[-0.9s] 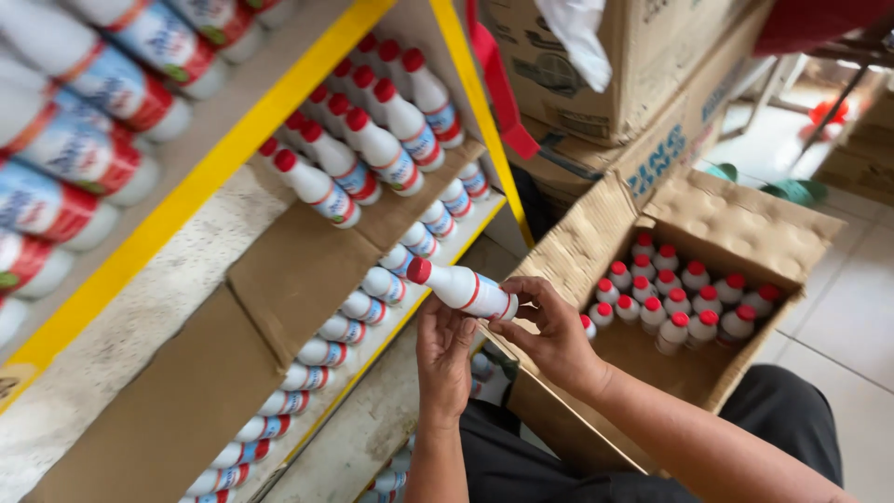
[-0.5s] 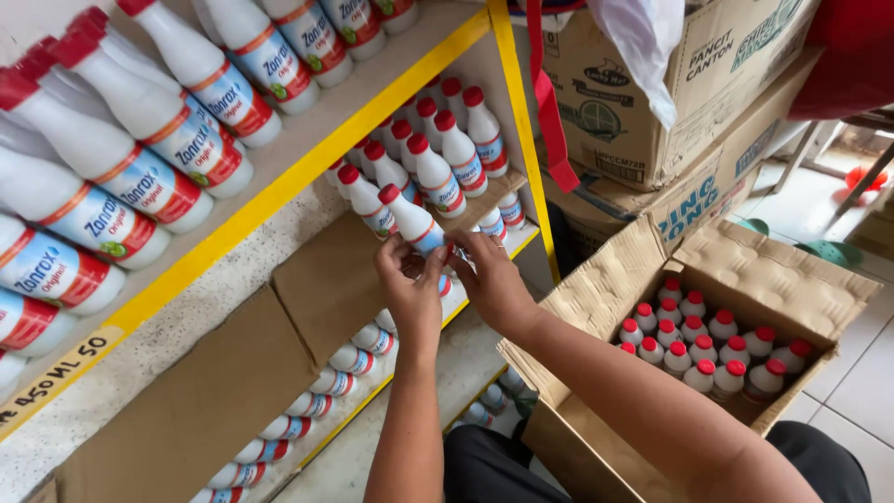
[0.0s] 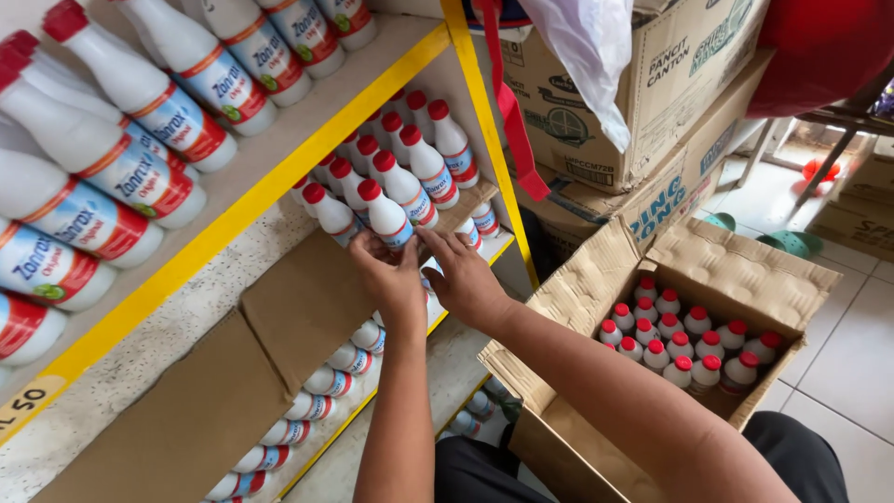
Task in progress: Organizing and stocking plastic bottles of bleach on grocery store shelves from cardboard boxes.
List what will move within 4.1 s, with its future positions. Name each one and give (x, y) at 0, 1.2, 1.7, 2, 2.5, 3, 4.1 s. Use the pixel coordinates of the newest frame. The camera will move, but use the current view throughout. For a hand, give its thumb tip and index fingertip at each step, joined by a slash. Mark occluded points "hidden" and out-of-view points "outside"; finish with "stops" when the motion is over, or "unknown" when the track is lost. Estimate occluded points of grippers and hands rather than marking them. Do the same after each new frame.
white bleach bottle with red cap: hidden (588, 357) (587, 384) (600, 391) (585, 362) (569, 343) (355, 238)
left hand: (414, 237)/(374, 230) (583, 387)/(578, 374) (584, 401)/(572, 377) (611, 408)/(594, 387) (587, 373)/(576, 345) (560, 366)/(548, 342) (390, 257)/(345, 246)
right hand: (431, 276)/(419, 227) (595, 382)/(587, 355) (600, 392)/(584, 375) (605, 380)/(595, 365) (627, 378)/(602, 372) (605, 384)/(594, 364) (435, 343)/(432, 332)

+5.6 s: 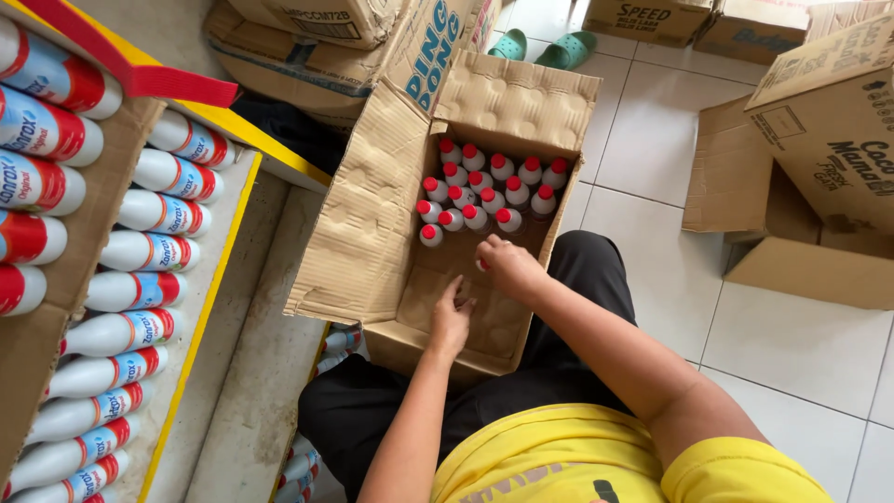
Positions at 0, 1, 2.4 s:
white bleach bottle with red cap: (485, 263) (431, 284) outside
left hand: (473, 301)/(464, 276) (444, 304)/(420, 274) outside
right hand: (490, 268)/(482, 258) (453, 304)/(438, 284) (204, 434)/(169, 434)

